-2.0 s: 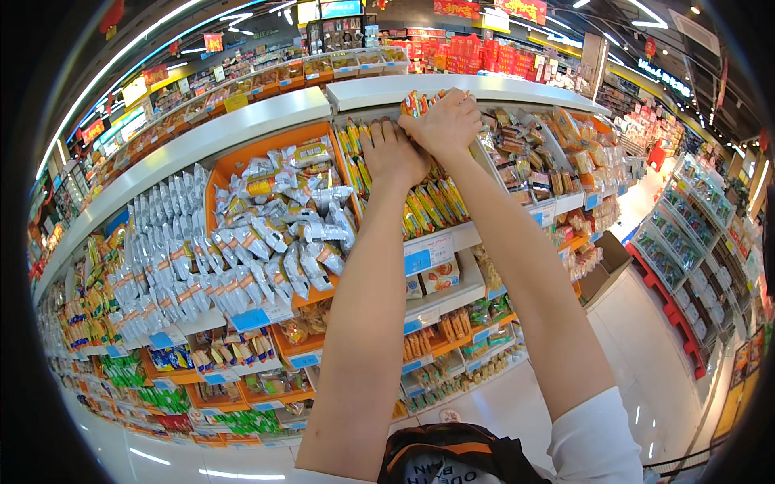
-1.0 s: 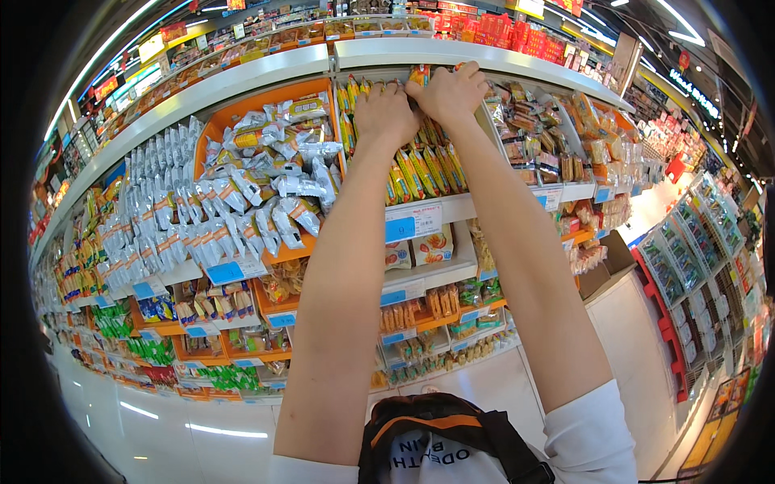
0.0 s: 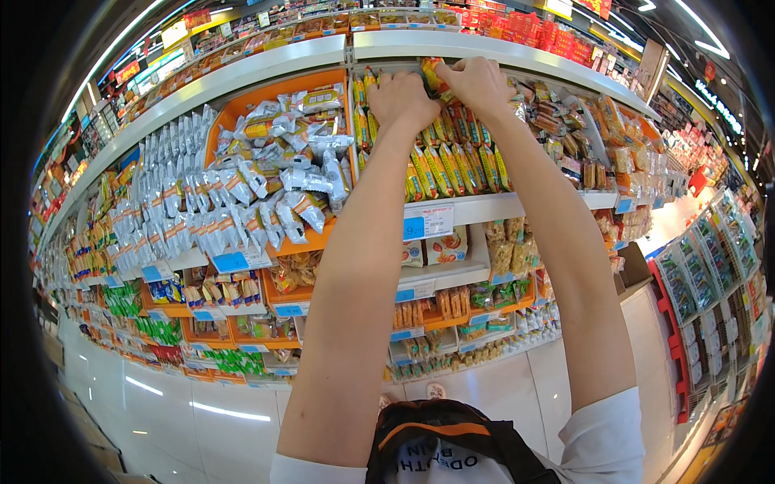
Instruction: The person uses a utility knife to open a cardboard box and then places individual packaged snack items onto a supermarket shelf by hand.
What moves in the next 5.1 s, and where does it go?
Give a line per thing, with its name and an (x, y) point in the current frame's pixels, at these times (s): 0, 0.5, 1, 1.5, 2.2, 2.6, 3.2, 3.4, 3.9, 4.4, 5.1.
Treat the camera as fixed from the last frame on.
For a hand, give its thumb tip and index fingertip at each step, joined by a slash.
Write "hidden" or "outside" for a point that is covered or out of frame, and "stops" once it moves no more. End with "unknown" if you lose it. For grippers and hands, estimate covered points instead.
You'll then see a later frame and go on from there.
small bunch of yellow-green snack packets: (436, 76) (474, 68) (490, 62) (474, 70) (486, 71) (473, 76) (556, 74) (561, 81) (491, 68) (459, 73) (465, 60)
left hand: (437, 108)/(414, 85) (430, 107)/(414, 79) (436, 102)/(427, 83) (429, 103)/(426, 91) (460, 99)/(461, 87) (460, 103)/(450, 94) (474, 100)/(461, 91) (472, 93)/(461, 88) (459, 91)/(452, 89) (461, 102)/(450, 80) (480, 99)/(455, 76)
right hand: (433, 70)/(455, 76) (491, 62)/(489, 79) (513, 58)/(497, 69) (497, 66)/(490, 78) (510, 70)/(497, 78) (494, 76)/(497, 75) (583, 80)/(574, 90) (590, 90)/(580, 101) (514, 67)/(510, 76) (481, 74)/(488, 74) (488, 63)/(488, 67)

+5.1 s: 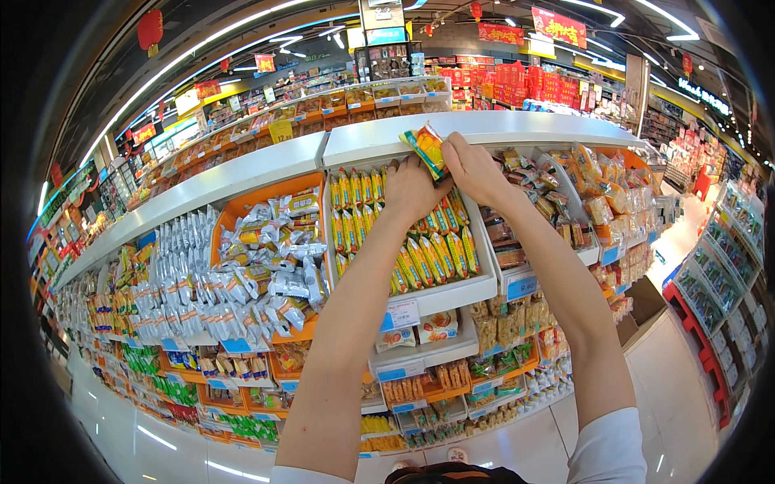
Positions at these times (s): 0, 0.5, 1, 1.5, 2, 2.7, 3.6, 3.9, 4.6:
small bunch of yellow-green snack packets: (426, 149) (442, 148) (430, 155) (424, 158) (431, 173) (563, 202) (586, 351) (598, 370) (580, 439)
left hand: (452, 181)/(428, 161) (440, 181)/(430, 165) (431, 184)/(425, 177) (429, 183)/(423, 176) (433, 185)/(426, 170) (440, 186)/(430, 166) (425, 185)/(409, 158) (409, 195)/(395, 176) (444, 230)/(432, 201)
right hand: (447, 148)/(450, 150) (463, 143)/(461, 148) (448, 147)/(453, 151) (442, 149)/(449, 153) (453, 173)/(456, 172) (583, 201)/(546, 198) (599, 346)/(571, 350) (608, 376)/(581, 383) (593, 444)/(567, 445)

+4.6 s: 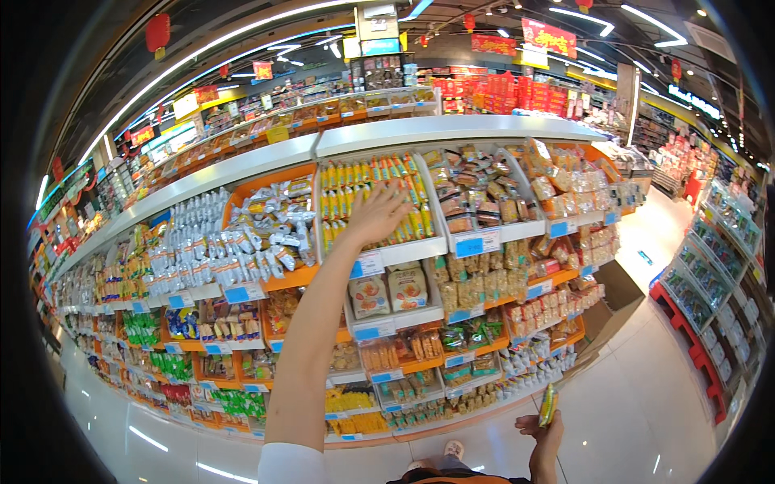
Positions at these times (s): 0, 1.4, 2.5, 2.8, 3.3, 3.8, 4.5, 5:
small bunch of yellow-green snack packets: (547, 404) (633, 352) hidden hidden hidden hidden hidden hidden
stack of yellow-green snack packets: hidden hidden (618, 267) (618, 267) (618, 267) (618, 267) (616, 270) (628, 246)
left hand: (411, 207)/(404, 187) (629, 354)/(629, 354) (629, 330)/(625, 330) (630, 332)/(625, 332) (629, 332)/(623, 331) (630, 334)/(624, 333) (633, 332)/(627, 330) (631, 314)/(626, 313)
right hand: (561, 410)/(536, 412) (637, 357)/(637, 353) (596, 329)/(582, 313) (594, 329)/(577, 312) (588, 326)/(571, 315) (592, 328)/(571, 315) (594, 325)/(574, 312) (601, 297)/(584, 287)

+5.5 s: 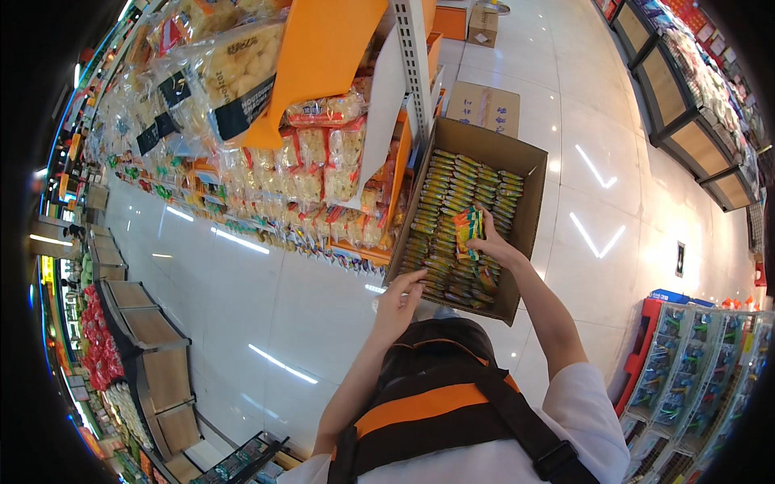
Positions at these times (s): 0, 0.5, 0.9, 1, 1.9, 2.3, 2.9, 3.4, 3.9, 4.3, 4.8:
stack of yellow-green snack packets: (469, 234) (328, 332) (112, 418) (117, 411) (82, 333) (67, 254) (96, 135) (98, 140) stops
left hand: (420, 287)/(423, 271) (383, 267)/(394, 238) (278, 328)/(296, 267) (236, 340)/(249, 287) (175, 317)/(147, 295) (125, 257)/(107, 236) (92, 153)/(88, 129) (105, 144)/(110, 120) (109, 149)/(115, 122) (106, 147)/(113, 121) (112, 136)/(119, 119)
right hand: (465, 242)/(479, 205) (439, 302)/(436, 228) (334, 356)/(338, 260) (293, 347)/(293, 275) (163, 289)/(168, 297) (117, 232)/(119, 231) (89, 130)/(94, 129) (109, 119)/(124, 128) (113, 146)/(114, 121) (116, 145)/(114, 119) (123, 137)/(124, 113)

